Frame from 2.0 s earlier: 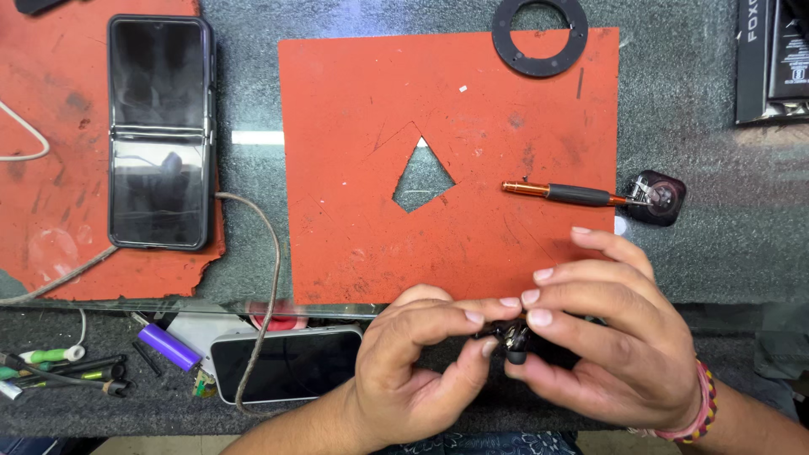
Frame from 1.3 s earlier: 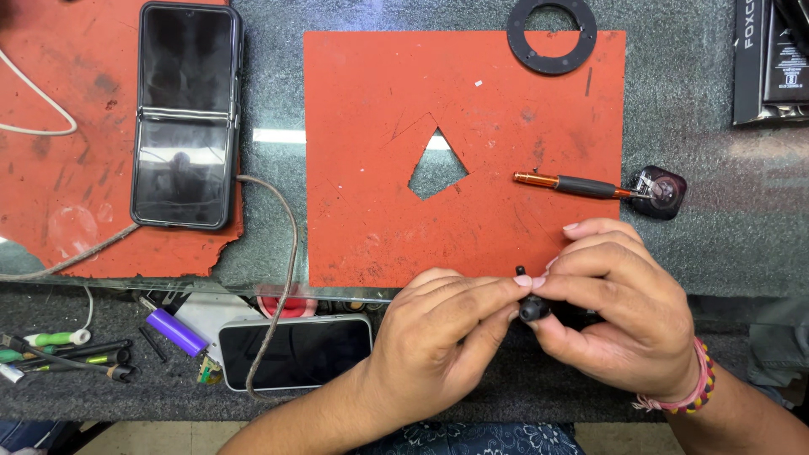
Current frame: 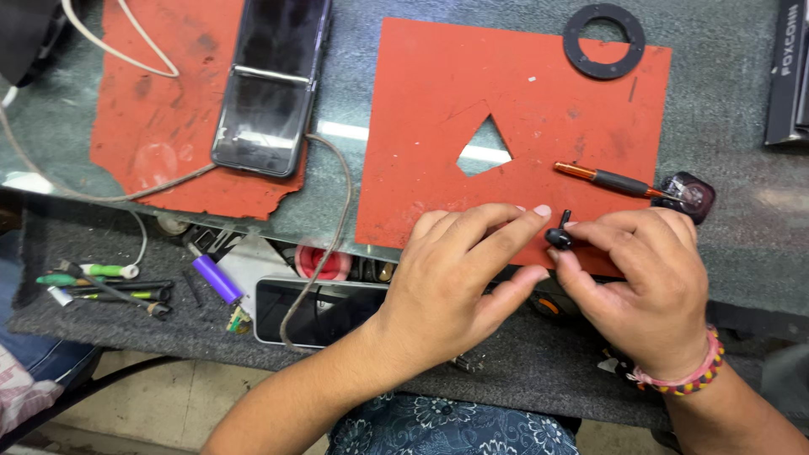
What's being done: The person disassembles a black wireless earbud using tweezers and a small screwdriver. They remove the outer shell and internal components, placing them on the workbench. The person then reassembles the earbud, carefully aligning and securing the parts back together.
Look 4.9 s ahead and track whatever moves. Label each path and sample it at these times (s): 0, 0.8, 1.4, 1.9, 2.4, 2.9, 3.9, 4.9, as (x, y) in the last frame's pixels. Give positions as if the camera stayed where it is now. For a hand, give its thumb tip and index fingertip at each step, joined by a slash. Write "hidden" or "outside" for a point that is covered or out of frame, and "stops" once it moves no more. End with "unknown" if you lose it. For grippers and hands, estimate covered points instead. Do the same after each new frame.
black earbud body with stem: (560, 234) (568, 248) (540, 232) (533, 233) (535, 239) (532, 236) (537, 235) (544, 240)
long metal tweezers: hidden hidden hidden (643, 325) (643, 325) (643, 325) (606, 329) (662, 288)
left hand: (533, 279)/(542, 210) (570, 272)/(562, 230) (538, 253)/(534, 222) (529, 254)/(530, 229) (530, 256)/(532, 230) (529, 256)/(528, 230) (534, 255)/(536, 216) (540, 267)/(536, 222)
right hand: (566, 258)/(578, 235) (557, 263)/(588, 241) (609, 247)/(634, 239) (707, 424)/(717, 437) (686, 378)/(692, 386) (786, 47)/(797, 23) (652, 389)/(646, 353) (586, 289)/(639, 261)

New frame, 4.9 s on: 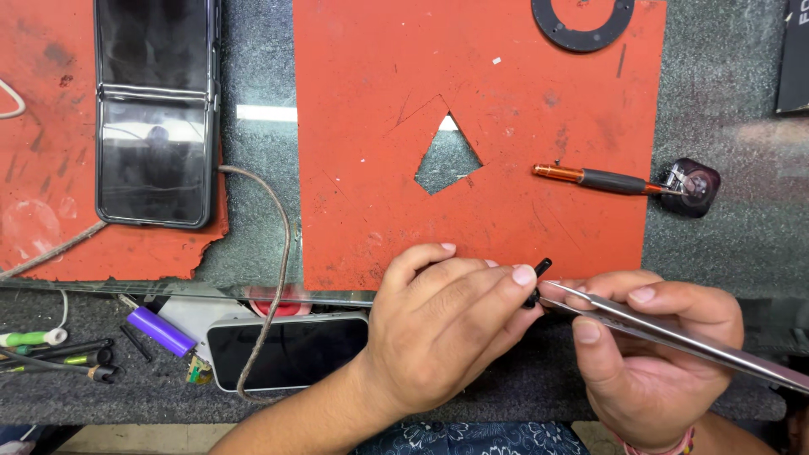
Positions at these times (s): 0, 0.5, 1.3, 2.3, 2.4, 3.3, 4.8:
black earbud body with stem: (535, 286) (539, 274) (541, 272) (540, 268) (541, 268) (537, 271) (529, 258)
long metal tweezers: (683, 339) (672, 354) (664, 349) (659, 319) (660, 319) (656, 358) (688, 333)
left hand: (530, 309)/(525, 275) (525, 312)/(533, 278) (508, 318)/(531, 290) (520, 310)/(529, 288) (521, 310)/(528, 289) (520, 313)/(525, 285) (528, 289)/(518, 270)
right hand: (586, 321)/(650, 291) (571, 312)/(631, 299) (568, 312)/(624, 297) (572, 305)/(620, 283) (572, 306)/(619, 285) (566, 310)/(621, 303) (601, 308)/(654, 288)

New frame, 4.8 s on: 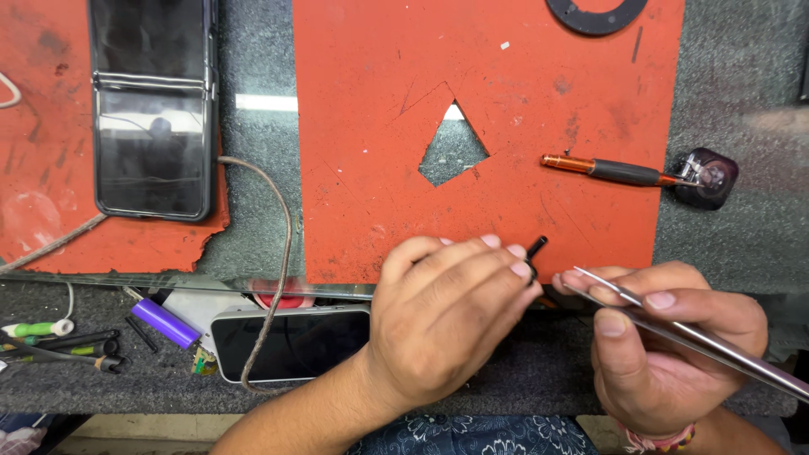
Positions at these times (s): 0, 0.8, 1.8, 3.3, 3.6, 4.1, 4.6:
black earbud body with stem: (531, 258) (515, 258) (515, 258) (551, 321) (554, 321) (557, 340) (570, 334)
black earbud shell with ear tip: hidden (460, 228) (362, 19) stops
long metal tweezers: (698, 340) (777, 363) (779, 370) (756, 315) (700, 325) (711, 385) (672, 408)
left hand: (529, 290)/(519, 271) (494, 296)/(482, 257) (539, 321)/(500, 257) (561, 357)/(552, 316) (543, 352)/(562, 306) (542, 349)/(575, 323) (549, 381)/(600, 324)
right hand: (607, 311)/(664, 291) (630, 307)/(673, 291) (677, 322)/(663, 306) (727, 331)/(659, 332) (652, 310)/(635, 289) (586, 350)/(616, 324) (564, 350)/(601, 338)

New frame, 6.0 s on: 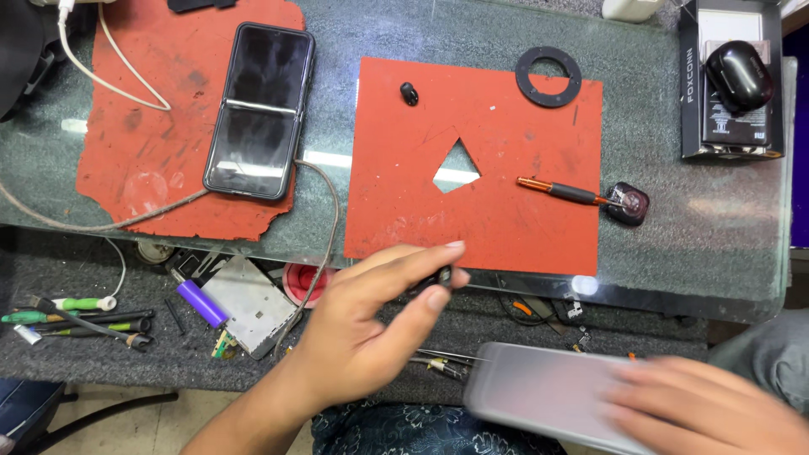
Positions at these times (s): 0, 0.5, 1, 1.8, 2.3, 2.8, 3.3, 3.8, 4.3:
black earbud body with stem: (442, 277) (504, 239) (516, 239) (517, 284) (521, 281) (516, 280) (518, 286) (521, 278) (524, 282)
left hand: (439, 297)/(458, 247) (491, 247)/(514, 223) (500, 253)/(506, 235) (498, 290)/(511, 269) (505, 290)/(513, 250) (505, 288)/(512, 258) (506, 296)/(517, 266) stops

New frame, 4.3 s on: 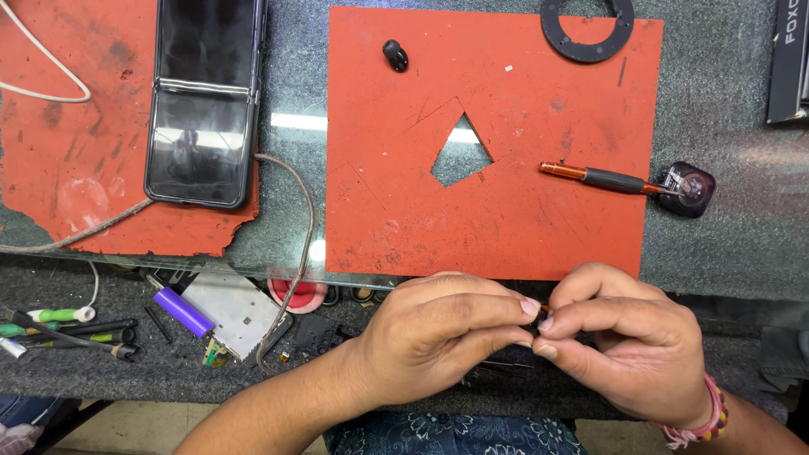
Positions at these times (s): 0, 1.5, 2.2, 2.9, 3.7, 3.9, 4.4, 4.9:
left hand: (522, 343)/(522, 314) (523, 348)/(521, 311) (523, 347)/(520, 314) (513, 339)/(526, 321) (518, 352)/(536, 324) (519, 356)/(538, 329) (517, 342)/(526, 328) (513, 343)/(530, 325)
right hand: (543, 349)/(549, 331) (543, 350)/(553, 326) (543, 345)/(561, 329) (545, 334)/(554, 324) (546, 339)/(558, 333) (547, 338)/(559, 333) (547, 336)/(562, 325) (544, 331)/(557, 318)

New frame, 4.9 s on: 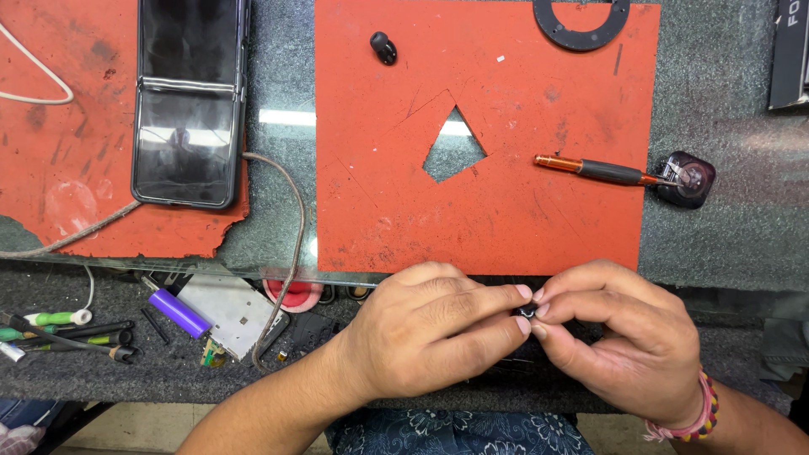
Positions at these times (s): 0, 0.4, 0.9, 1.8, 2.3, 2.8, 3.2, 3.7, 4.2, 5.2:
black earbud body with stem: (528, 311) (530, 313) (532, 325) (533, 319) (528, 303) (531, 306) (532, 313) (494, 274) (496, 299) (527, 335)
long metal tweezers: (497, 357) (497, 357) (497, 357) (497, 357) (497, 357) (497, 357) (497, 357) (497, 357) (473, 366) (764, 444)
left hand: (501, 339)/(517, 322) (501, 341)/(516, 324) (521, 351)/(517, 307) (517, 340)/(518, 306) (503, 336)/(522, 308) (506, 341)/(523, 314) (509, 331)/(518, 304) (486, 303)/(490, 268) (484, 322)/(500, 276) (512, 344)/(544, 315)
right hand: (536, 325)/(549, 312) (539, 335)/(551, 322) (549, 330)/(553, 309) (541, 334)/(554, 311) (539, 327)/(543, 302) (536, 331)/(543, 310) (548, 330)/(560, 313) (509, 385)/(500, 355) (509, 373)/(488, 354) (632, 386)/(659, 381)

